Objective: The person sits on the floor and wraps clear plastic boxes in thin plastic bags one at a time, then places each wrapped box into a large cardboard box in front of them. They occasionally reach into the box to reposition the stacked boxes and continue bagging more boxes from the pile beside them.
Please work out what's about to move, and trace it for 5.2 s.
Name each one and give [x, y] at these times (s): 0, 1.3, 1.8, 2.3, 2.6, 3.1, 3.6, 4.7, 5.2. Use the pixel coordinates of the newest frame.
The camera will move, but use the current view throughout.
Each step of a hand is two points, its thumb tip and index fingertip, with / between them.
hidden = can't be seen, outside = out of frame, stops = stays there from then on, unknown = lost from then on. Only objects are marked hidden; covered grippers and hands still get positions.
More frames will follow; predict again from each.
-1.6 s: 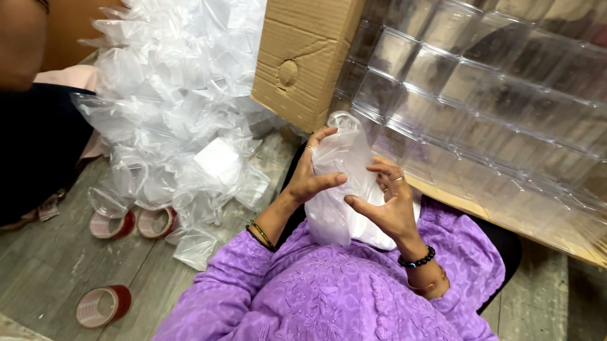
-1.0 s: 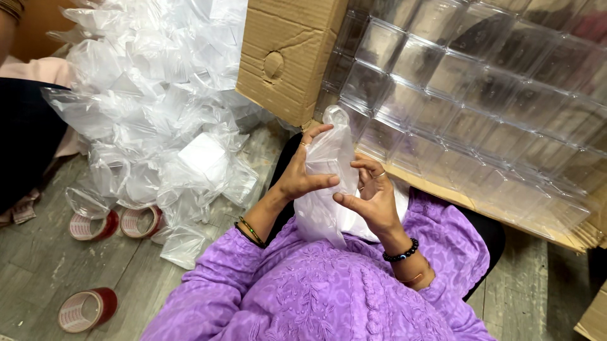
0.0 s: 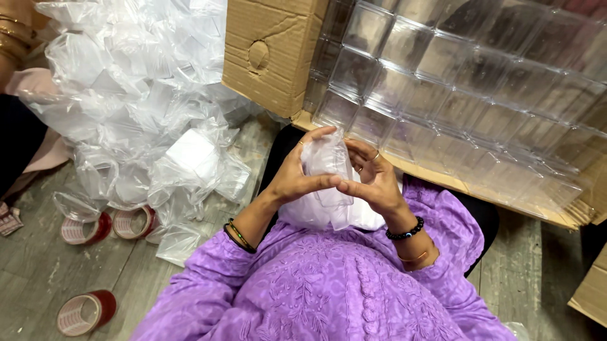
clear box in thin plastic bag: [325, 173] [318, 184] [253, 149] [216, 138] [192, 132] stops
clear plastic box: [347, 170] [342, 178] [341, 156] [535, 193] [557, 194] [481, 167] [410, 145] hidden hidden
clear plastic box: hidden hidden hidden hidden hidden [421, 98] [426, 47] [355, 87] [366, 129]
thin crumpled plastic bag: hidden hidden hidden hidden [398, 161] [395, 146] [321, 136] [328, 74] [345, 121]
left hand: [336, 184]/[331, 130] [329, 198]/[333, 145] [235, 139]/[232, 142] unknown
right hand: [341, 188]/[346, 143] [328, 200]/[337, 164] [326, 173]/[350, 129] [513, 191]/[543, 192] [567, 192]/[594, 198] [466, 176]/[506, 162] [413, 48]/[450, 14] [377, 90]/[378, 79] [366, 159]/[403, 114]

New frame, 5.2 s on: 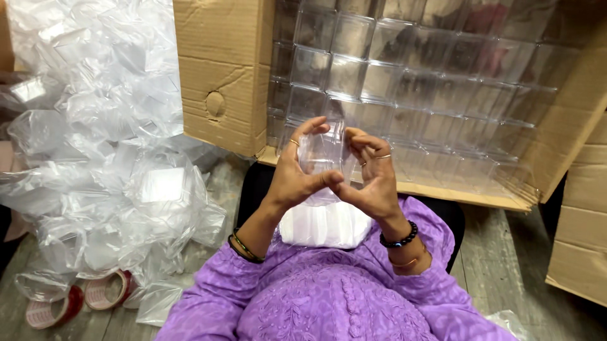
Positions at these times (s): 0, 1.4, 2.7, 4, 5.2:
clear plastic box: [327, 156] [331, 175] [326, 185] [310, 191] [326, 206]
thin crumpled plastic bag: [306, 153] [302, 179] [302, 233] [290, 188] [290, 211]
left hand: [338, 179]/[321, 120] [333, 212]/[327, 140] [309, 157]/[325, 159] [302, 172]/[299, 153] [321, 212]/[319, 164]
right hand: [332, 184]/[355, 139] [331, 214]/[365, 160] [330, 220]/[328, 170] [319, 215]/[321, 178] [340, 228]/[352, 176]

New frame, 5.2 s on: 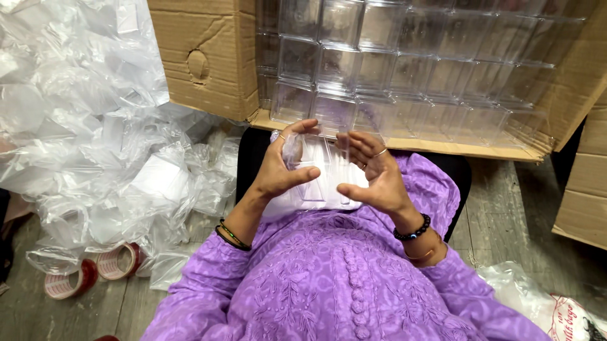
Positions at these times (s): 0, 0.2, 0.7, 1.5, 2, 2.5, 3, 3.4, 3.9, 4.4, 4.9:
clear plastic box: [324, 168] [322, 164] [325, 165] [319, 163] [310, 160] [316, 163] [422, 154] [412, 128] [379, 119] hidden hidden
thin crumpled plastic bag: [286, 175] [292, 171] [294, 170] [283, 208] [285, 203] [290, 197] [301, 160] [291, 125] [282, 158] [289, 153] [286, 153]
left hand: [319, 173]/[314, 122] [325, 181]/[320, 123] [328, 188]/[324, 127] [301, 134]/[318, 135] [322, 158]/[305, 119] [302, 142]/[299, 127] [337, 136]/[322, 112] [307, 119]/[303, 118] [292, 150]/[287, 157] [297, 146]/[291, 153] [295, 145]/[289, 153]
right hand: [340, 189]/[350, 133] [332, 194]/[343, 137] [331, 195]/[344, 145] [326, 191]/[324, 141] [323, 173]/[322, 134] [319, 184]/[321, 157] [407, 162]/[434, 144] [389, 147]/[422, 130] outside outside outside

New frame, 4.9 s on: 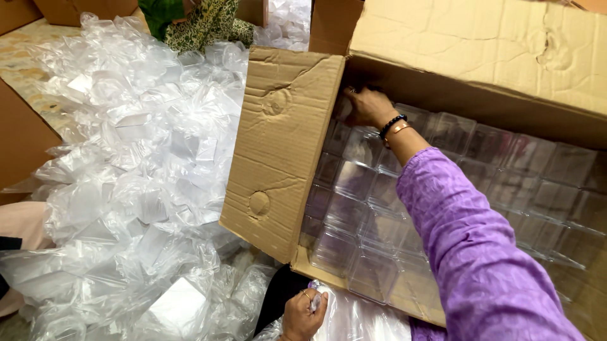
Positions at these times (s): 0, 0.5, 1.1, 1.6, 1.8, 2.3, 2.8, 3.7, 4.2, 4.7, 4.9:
clear plastic box: [347, 106] [351, 142] [452, 309] [507, 318] [499, 313] [478, 311] hidden hidden hidden hidden hidden
clear plastic box: hidden hidden hidden hidden [376, 229] [376, 229] [379, 228] [353, 278] [370, 306] outside outside
thin crumpled plastic bag: [315, 301] [288, 280] [331, 318] [310, 278] [321, 274] [301, 269] [313, 256] [308, 308] outside outside [291, 318]
left hand: [326, 294]/[318, 301] [300, 264]/[307, 260] [367, 323]/[357, 291] [340, 272]/[325, 255] [343, 273]/[330, 260] [318, 263]/[303, 244] [339, 259]/[313, 235] [343, 305]/[338, 268] outside/[348, 267] [340, 305]/[325, 275] [332, 281]/[314, 258]
right hand: [346, 123]/[346, 90] [350, 172]/[364, 147] [461, 332]/[481, 304] [501, 325]/[513, 308] [496, 322]/[512, 310] [369, 236]/[382, 211] [374, 243]/[385, 210] [372, 300]/[361, 278] [399, 326]/[372, 300] outside [531, 336]/outside

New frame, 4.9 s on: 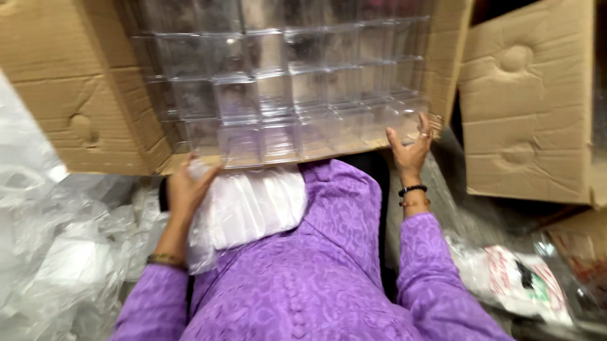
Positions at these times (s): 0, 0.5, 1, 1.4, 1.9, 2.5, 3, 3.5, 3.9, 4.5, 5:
clear plastic box: hidden hidden [141, 4] outside outside [177, 130] [228, 179] [234, 201] [226, 199] [232, 197] [232, 207]
thin crumpled plastic bag: [199, 213] [217, 191] [207, 221] [222, 202] [217, 204] [185, 202] [193, 217] [205, 238] [190, 235] [173, 234] [213, 246]
left hand: [220, 167]/[198, 155] [240, 160]/[223, 152] [219, 196]/[215, 197] [227, 191]/[223, 196] [225, 191]/[220, 198] [186, 166]/[167, 130] [229, 188]/[216, 139] [240, 197]/[227, 156] [228, 201]/[217, 154] [253, 219]/[235, 163] [228, 184]/[240, 172]
right hand: [389, 130]/[423, 114] [375, 119]/[402, 106] [169, 57]/[144, 13] [159, 38]/outside [144, 22]/outside [191, 152]/[213, 95] [249, 189]/[251, 143] [259, 230]/[244, 169] [257, 217]/[249, 164] [256, 220]/[256, 166] [258, 231]/[243, 182]

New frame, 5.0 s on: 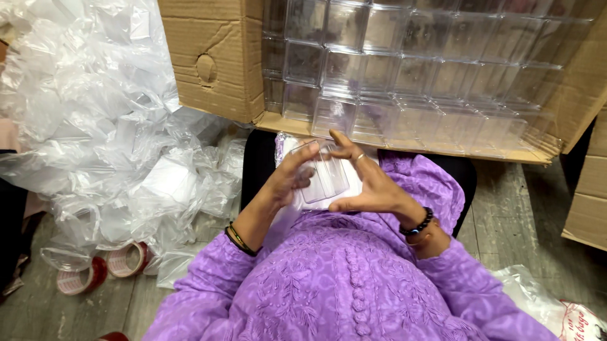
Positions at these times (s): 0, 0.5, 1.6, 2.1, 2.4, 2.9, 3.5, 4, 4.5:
clear plastic box: [321, 172] [327, 167] [326, 168] [441, 154] [549, 132] [533, 131] stops
thin crumpled plastic bag: [285, 204] [273, 187] [271, 184] [289, 168] [275, 131] [301, 139] [267, 154] [302, 156] [315, 154]
left hand: [316, 151]/[324, 143] [334, 186]/[322, 132] [324, 181]/[322, 139] [335, 166]/[325, 129] [298, 125]/[281, 111] [321, 130]/[308, 122] [279, 139]/[281, 138] [286, 114]/[308, 99] [314, 125]/[315, 127]
right hand: [333, 202]/[332, 152] [337, 194]/[339, 148] [327, 198]/[334, 157] [419, 169]/[461, 135] [526, 129]/[577, 122] [530, 131]/[564, 121] [336, 124]/[347, 94] [319, 156]/[317, 154] [339, 148]/[333, 156]

